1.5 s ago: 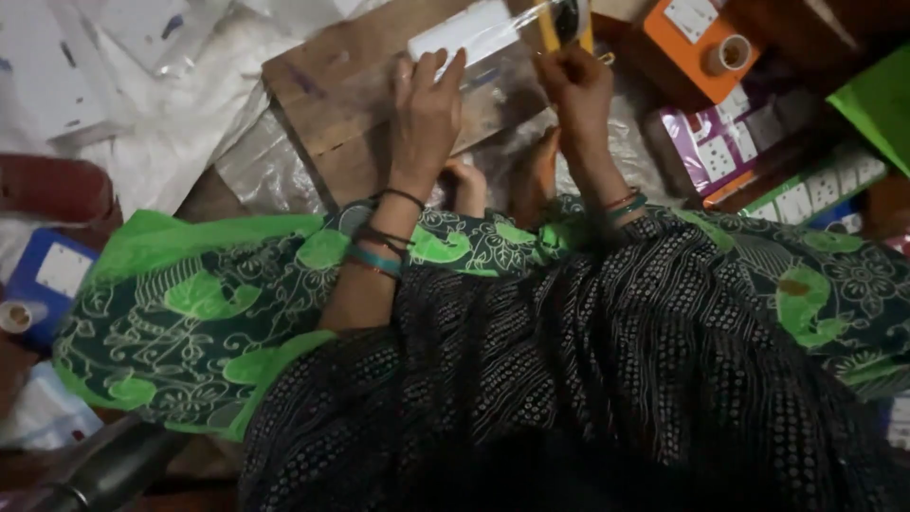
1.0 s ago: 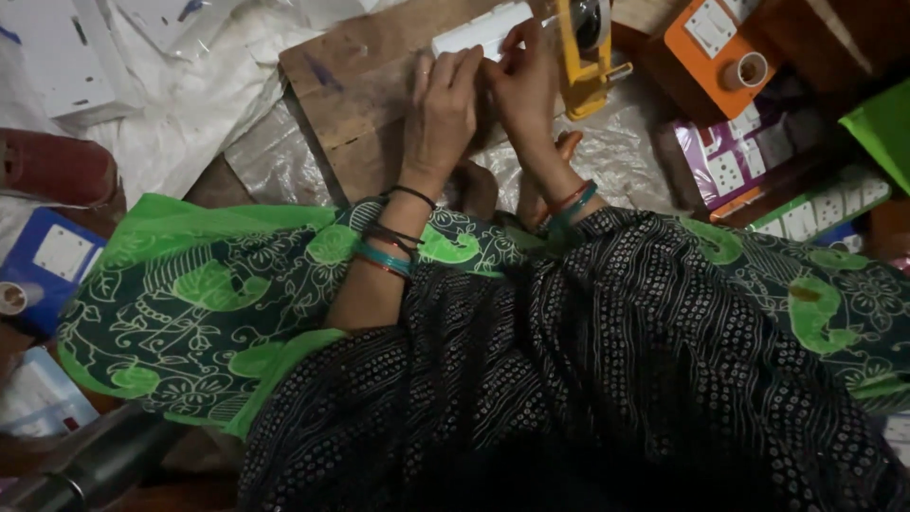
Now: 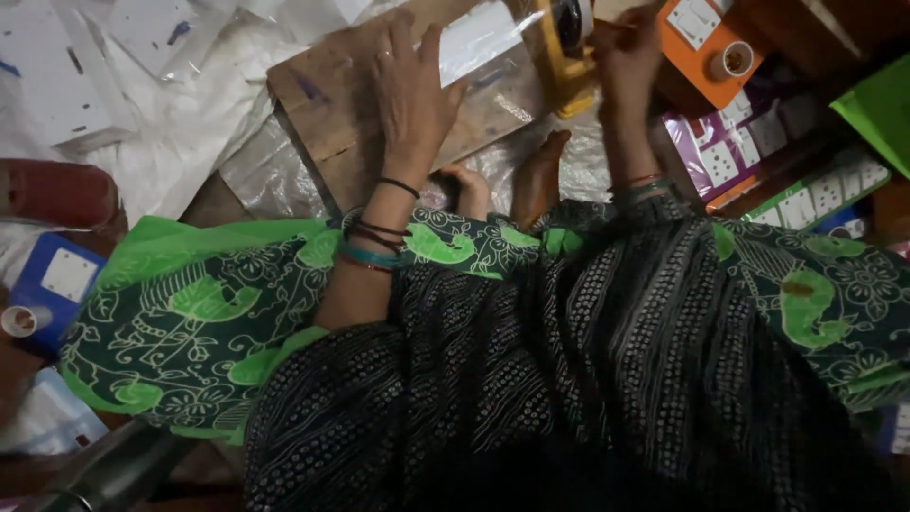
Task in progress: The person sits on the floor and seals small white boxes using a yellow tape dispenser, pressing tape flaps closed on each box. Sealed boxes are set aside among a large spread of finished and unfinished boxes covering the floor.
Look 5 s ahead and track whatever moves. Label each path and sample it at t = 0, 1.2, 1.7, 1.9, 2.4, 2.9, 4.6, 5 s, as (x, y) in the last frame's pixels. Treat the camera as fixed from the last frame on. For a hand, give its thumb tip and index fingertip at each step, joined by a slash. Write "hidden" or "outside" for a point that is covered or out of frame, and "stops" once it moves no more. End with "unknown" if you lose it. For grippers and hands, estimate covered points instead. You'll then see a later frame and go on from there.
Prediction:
white switch box in clear plastic wrap: (475, 46) (454, 84) (464, 78) (463, 77) (462, 75) (457, 81) (509, 160) (507, 154)
left hand: (461, 80)/(433, 24) (458, 109)/(433, 48) (472, 104)/(446, 45) (464, 102)/(446, 31) (463, 94)/(468, 53) (473, 119)/(460, 49) unknown
right hand: (592, 25)/(614, 12) (578, 82)/(576, 81) (528, 59)/(526, 53) (475, 66)/(477, 62) (477, 90)/(501, 68) (465, 99)/(498, 68) (562, 87)/(541, 79) (549, 77)/(528, 77)

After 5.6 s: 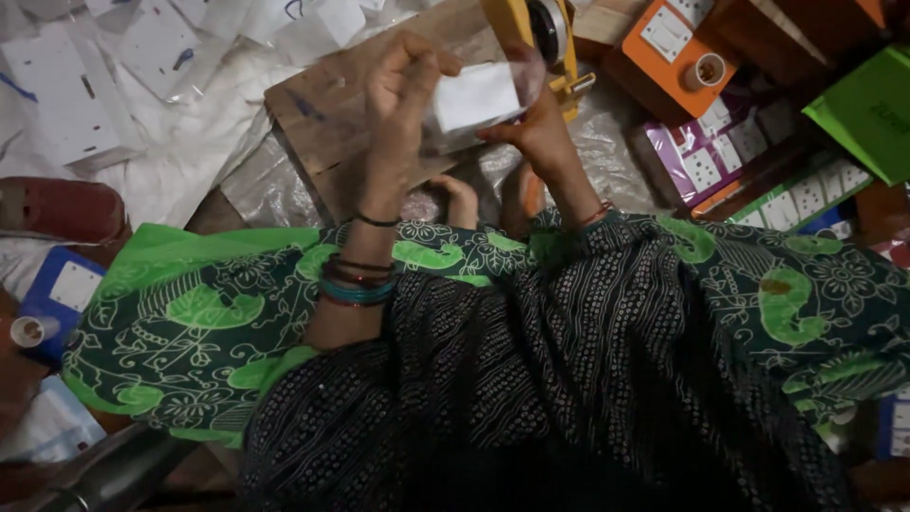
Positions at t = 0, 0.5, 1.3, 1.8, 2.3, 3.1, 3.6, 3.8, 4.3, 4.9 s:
white switch box in clear plastic wrap: (476, 100) (473, 108) (462, 91) (469, 89) (475, 91) (474, 97) (470, 99) (472, 96) (466, 113) (460, 122)
left hand: (430, 60)/(439, 66) (419, 85)/(437, 52) (460, 141)/(422, 91) (462, 125)/(437, 45) (498, 142)/(489, 125) (410, 109)/(449, 107) (450, 101)/(454, 97) (458, 93)/(458, 90) (470, 82)/(463, 81) (489, 87)/(483, 71)
right hand: (484, 135)/(500, 56) (492, 143)/(492, 76) (464, 128)/(496, 63) (486, 126)/(479, 77) (479, 126)/(471, 89) (502, 127)/(473, 101) (490, 135)/(469, 96) (468, 151)/(448, 115) (485, 134)/(480, 128) (523, 92)/(520, 98)

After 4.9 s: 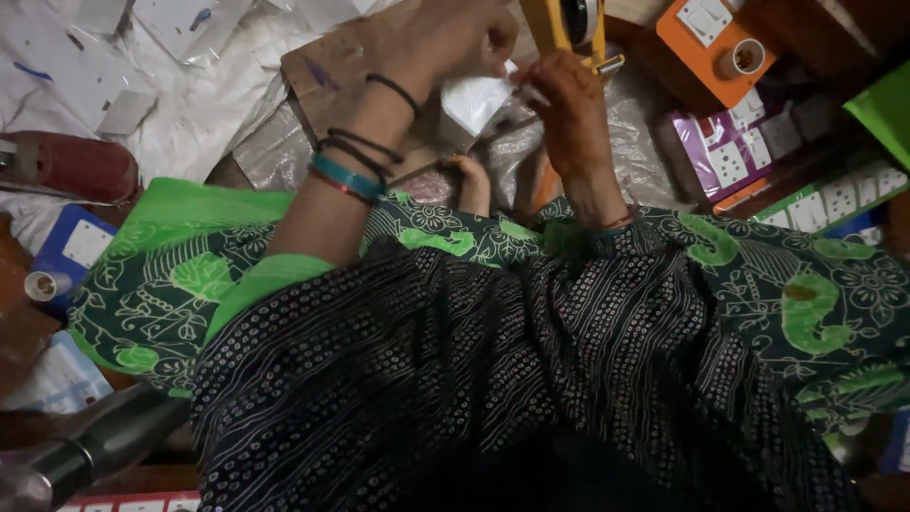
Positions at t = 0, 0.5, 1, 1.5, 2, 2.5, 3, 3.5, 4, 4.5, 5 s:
white switch box in clear plastic wrap: (475, 102) (478, 107) (466, 72) (467, 72) (481, 63) (485, 73) (490, 74) (489, 82) (483, 71) (437, 77) (462, 70)
left hand: (506, 67)/(502, 50) (518, 53)/(511, 12) (454, 112)/(472, 70) (467, 71)/(463, 68) (469, 36)/(456, 30) (481, 42)/(466, 20) (484, 46)/outside (488, 96)/(471, 42) (469, 104)/(471, 84) (453, 102)/(454, 89) (473, 94)/(473, 81)
right hand: (541, 74)/(538, 80) (482, 82)/(508, 8) (483, 64)/outside (484, 67)/(490, 32) (485, 68)/(500, 5) (492, 61)/(508, 25) (497, 61)/(490, 31) (498, 60)/(487, 52) (512, 121)/(482, 87) (559, 59)/(572, 19) (587, 34)/(591, 21)

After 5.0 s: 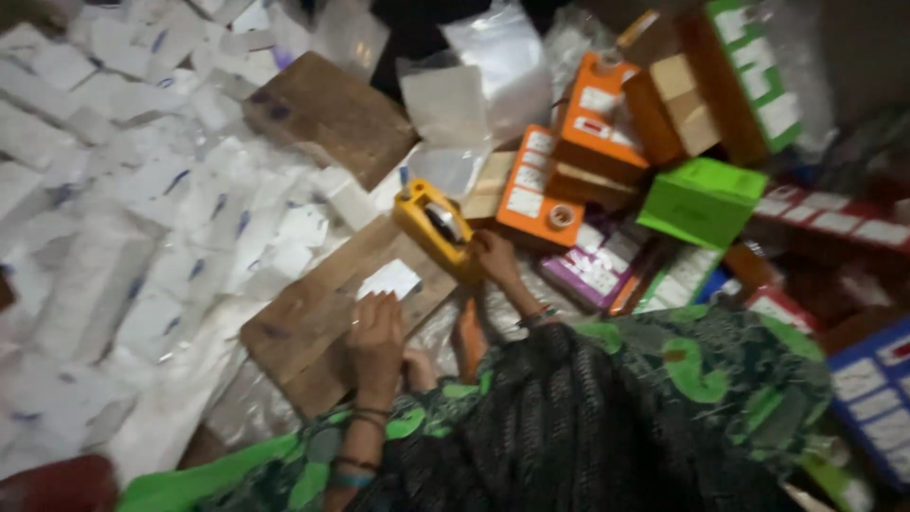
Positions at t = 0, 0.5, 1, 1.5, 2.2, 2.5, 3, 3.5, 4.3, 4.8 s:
white switch box in clear plastic wrap: (390, 283) (388, 282) (410, 272) (425, 250) (411, 262) (412, 264) (406, 272) (400, 282) (400, 282) (405, 274)
left hand: (397, 305)/(394, 297) (397, 305)/(392, 295) (408, 299)/(403, 284) (437, 288)/(437, 271) (415, 293)/(409, 266) (412, 296)/(403, 265) (423, 296)/(397, 270) outside (408, 303)/(351, 265) (415, 284)/(349, 252)
right hand: (466, 233)/(467, 224) (467, 231)/(463, 227) (481, 254)/(475, 258) (457, 234)/(456, 232) (425, 263)/(434, 243) (435, 278)/(447, 257) (444, 284)/(445, 260) (491, 224)/(488, 217) (499, 256)/(502, 259) (480, 271)/(476, 270)

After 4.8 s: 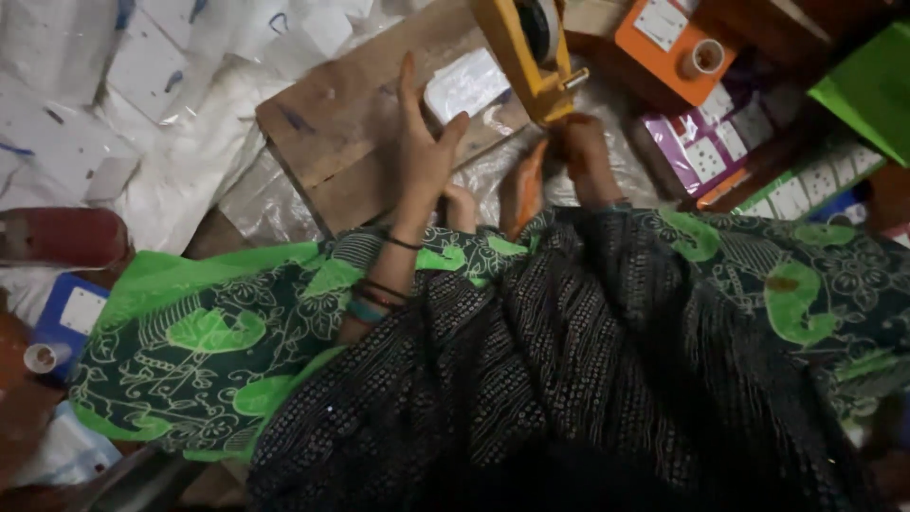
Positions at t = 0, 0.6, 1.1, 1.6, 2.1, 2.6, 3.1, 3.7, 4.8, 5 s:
left hand: (477, 104)/(403, 34) (464, 98)/(408, 46) (469, 106)/(476, 70) (464, 103)/(430, 66) (437, 80)/(412, 50) (434, 91)/(414, 50) (465, 135)/(438, 72) (453, 141)/(429, 82) (466, 125)/(421, 44) (466, 132)/(420, 52)
right hand: (550, 112)/(545, 110) (482, 85)/(486, 77) (487, 115)/(515, 104) (488, 145)/(505, 117) (501, 122)/(521, 39) (495, 138)/(507, 41) (521, 121)/(507, 28) (572, 61)/(568, 46) (533, 86)/(533, 88) (475, 116)/(473, 114)

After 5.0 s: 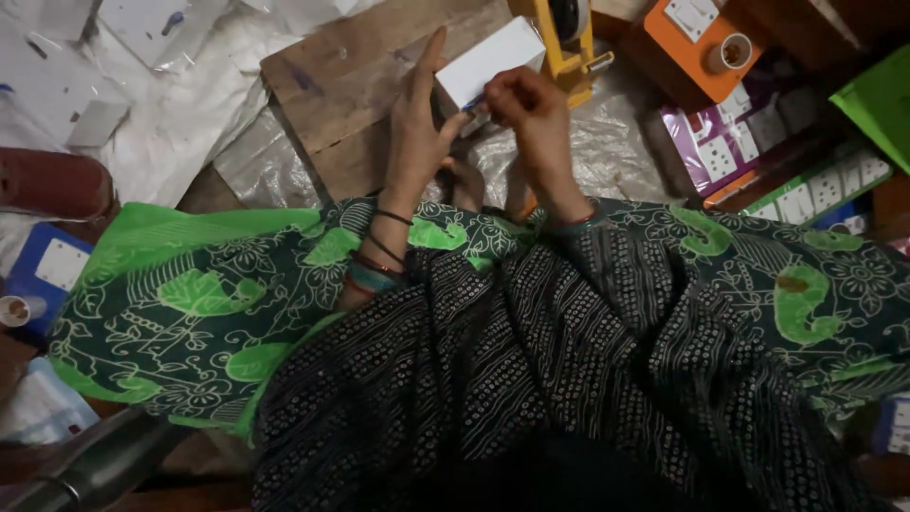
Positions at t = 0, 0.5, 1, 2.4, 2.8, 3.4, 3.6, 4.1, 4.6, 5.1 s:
white switch box in clear plastic wrap: (488, 67) (491, 68) (498, 63) (470, 82) (479, 81) (480, 72) (480, 70) (477, 81) (474, 74) (492, 80)
left hand: (481, 108)/(443, 15) (472, 108)/(478, 67) (493, 92)/(471, 46) (460, 75)/(443, 43) (475, 103)/(457, 52) (451, 70)/(451, 44) (448, 67)/(452, 43) (442, 78)/(448, 49) (454, 89)/(433, 34) (457, 85)/(442, 27)
right hand: (491, 91)/(489, 90) (484, 109)/(505, 92) (479, 109)/(510, 100) (473, 123)/(493, 57) (603, 35)/(612, 13) (597, 21)/(599, 14) (611, 61)/(610, 61) (578, 84)/(566, 76) (452, 53)/(457, 49) (482, 69)/(522, 51)

